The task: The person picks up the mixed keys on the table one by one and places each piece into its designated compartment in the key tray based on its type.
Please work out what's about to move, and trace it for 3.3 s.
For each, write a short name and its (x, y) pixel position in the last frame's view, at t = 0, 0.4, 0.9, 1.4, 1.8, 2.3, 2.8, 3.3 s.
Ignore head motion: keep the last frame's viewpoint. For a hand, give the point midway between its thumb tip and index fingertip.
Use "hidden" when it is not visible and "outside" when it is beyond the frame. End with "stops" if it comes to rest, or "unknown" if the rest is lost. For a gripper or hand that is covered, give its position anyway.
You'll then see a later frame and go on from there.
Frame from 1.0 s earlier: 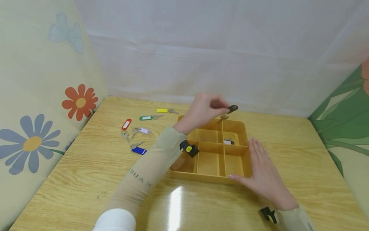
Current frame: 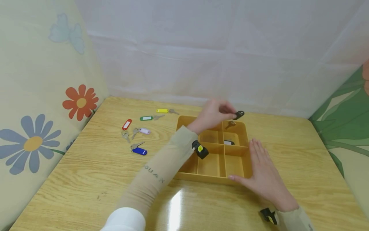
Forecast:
key with black tag: (236, 118) (235, 122) (232, 138) stops
left hand: (230, 115) (229, 119) (228, 114) (226, 111) (224, 109) (220, 107) (214, 103) (207, 99)

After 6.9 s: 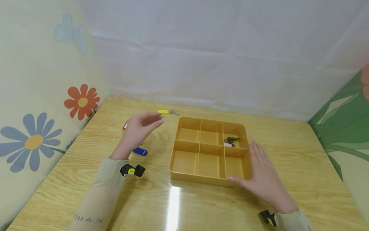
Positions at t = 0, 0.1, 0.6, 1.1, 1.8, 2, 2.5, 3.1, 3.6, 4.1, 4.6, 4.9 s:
left hand: (156, 118) (154, 119) (149, 125) (146, 130) (142, 135) (141, 135) (136, 138) (132, 143) (133, 146) (133, 149) (133, 151) (135, 151)

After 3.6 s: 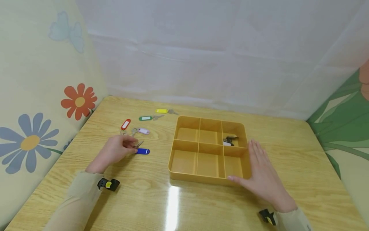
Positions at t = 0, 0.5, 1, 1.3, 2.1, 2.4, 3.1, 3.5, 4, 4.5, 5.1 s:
key with blue tag: (141, 150) (141, 151) (142, 152) (143, 152) (143, 151) (144, 151) (148, 148) (149, 147) (150, 146) (153, 146) (155, 144)
left hand: (131, 146) (131, 149) (132, 151) (134, 152) (135, 147) (136, 147) (138, 143) (139, 141) (141, 140) (144, 139) (148, 136)

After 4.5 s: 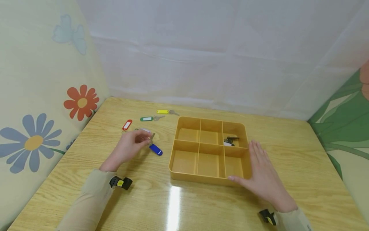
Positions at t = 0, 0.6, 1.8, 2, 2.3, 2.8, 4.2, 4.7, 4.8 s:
key with blue tag: (154, 146) (155, 144) (160, 134) (161, 134) (162, 131) (165, 129) (178, 133) (186, 135) (187, 136)
left hand: (145, 139) (149, 136) (153, 129) (154, 129) (155, 127) (157, 125) (171, 127) (178, 128) (180, 128)

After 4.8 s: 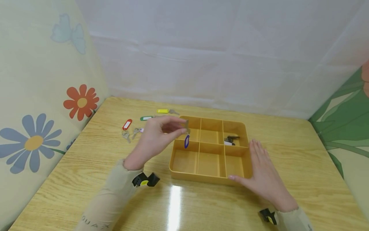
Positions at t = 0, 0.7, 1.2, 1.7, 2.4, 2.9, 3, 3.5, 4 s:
key with blue tag: (187, 135) (199, 137) (205, 140) (211, 142) (218, 144) (223, 144) (223, 144) (225, 146) (230, 148)
left hand: (180, 128) (192, 131) (198, 133) (205, 136) (213, 138) (218, 138) (218, 138) (221, 139) (226, 140)

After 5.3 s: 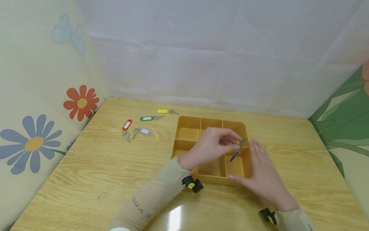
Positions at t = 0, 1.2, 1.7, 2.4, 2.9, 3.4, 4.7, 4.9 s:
key with blue tag: (238, 151) (230, 166) stops
left hand: (235, 144) (234, 145) (230, 142) (215, 133) (208, 128) (198, 123) (180, 117) (178, 116)

